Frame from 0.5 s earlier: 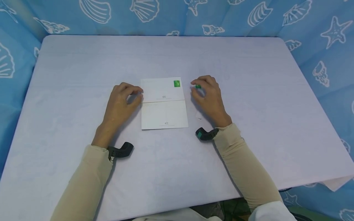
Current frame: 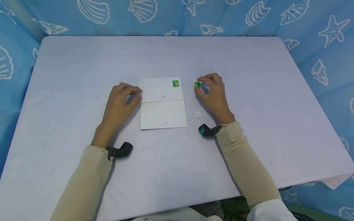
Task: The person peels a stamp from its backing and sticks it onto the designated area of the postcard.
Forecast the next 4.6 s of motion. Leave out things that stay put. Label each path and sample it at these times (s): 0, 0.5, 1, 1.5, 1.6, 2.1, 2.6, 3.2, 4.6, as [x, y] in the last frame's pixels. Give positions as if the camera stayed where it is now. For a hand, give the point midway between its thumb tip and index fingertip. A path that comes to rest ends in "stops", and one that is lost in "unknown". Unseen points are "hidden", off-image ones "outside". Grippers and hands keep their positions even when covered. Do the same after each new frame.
green postage stamp: [197, 85] [197, 85] [196, 89] [197, 89] [197, 89] [197, 91] [194, 94] [188, 99] [173, 106]
right hand: [198, 86] [199, 87] [199, 89] [202, 87] [202, 86] [202, 88] [199, 90] [193, 96] [178, 107]

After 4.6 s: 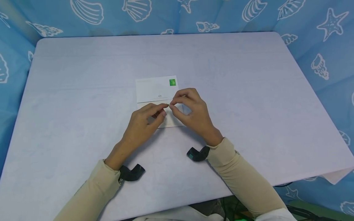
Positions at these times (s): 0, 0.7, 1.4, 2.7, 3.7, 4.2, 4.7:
small white stamp backing paper: hidden hidden hidden [169, 105] [171, 104] [172, 102] [177, 99]
right hand: [174, 106] [170, 110] [170, 111] [175, 107] [178, 104] [180, 103] [185, 100]

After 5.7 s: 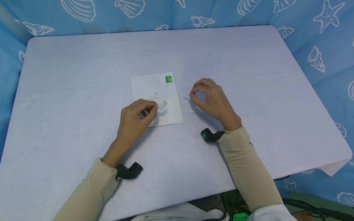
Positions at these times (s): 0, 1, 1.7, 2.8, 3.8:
green postage stamp: hidden [163, 105] [162, 105] [166, 102] [171, 100]
right hand: [194, 97] [180, 100] [168, 109] [172, 104] [177, 102]

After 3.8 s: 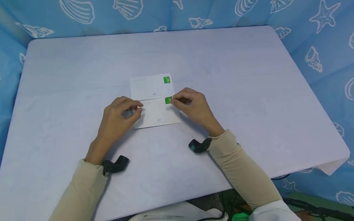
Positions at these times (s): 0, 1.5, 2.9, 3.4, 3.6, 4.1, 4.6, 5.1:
left hand: [145, 109] [139, 115] [139, 118] stops

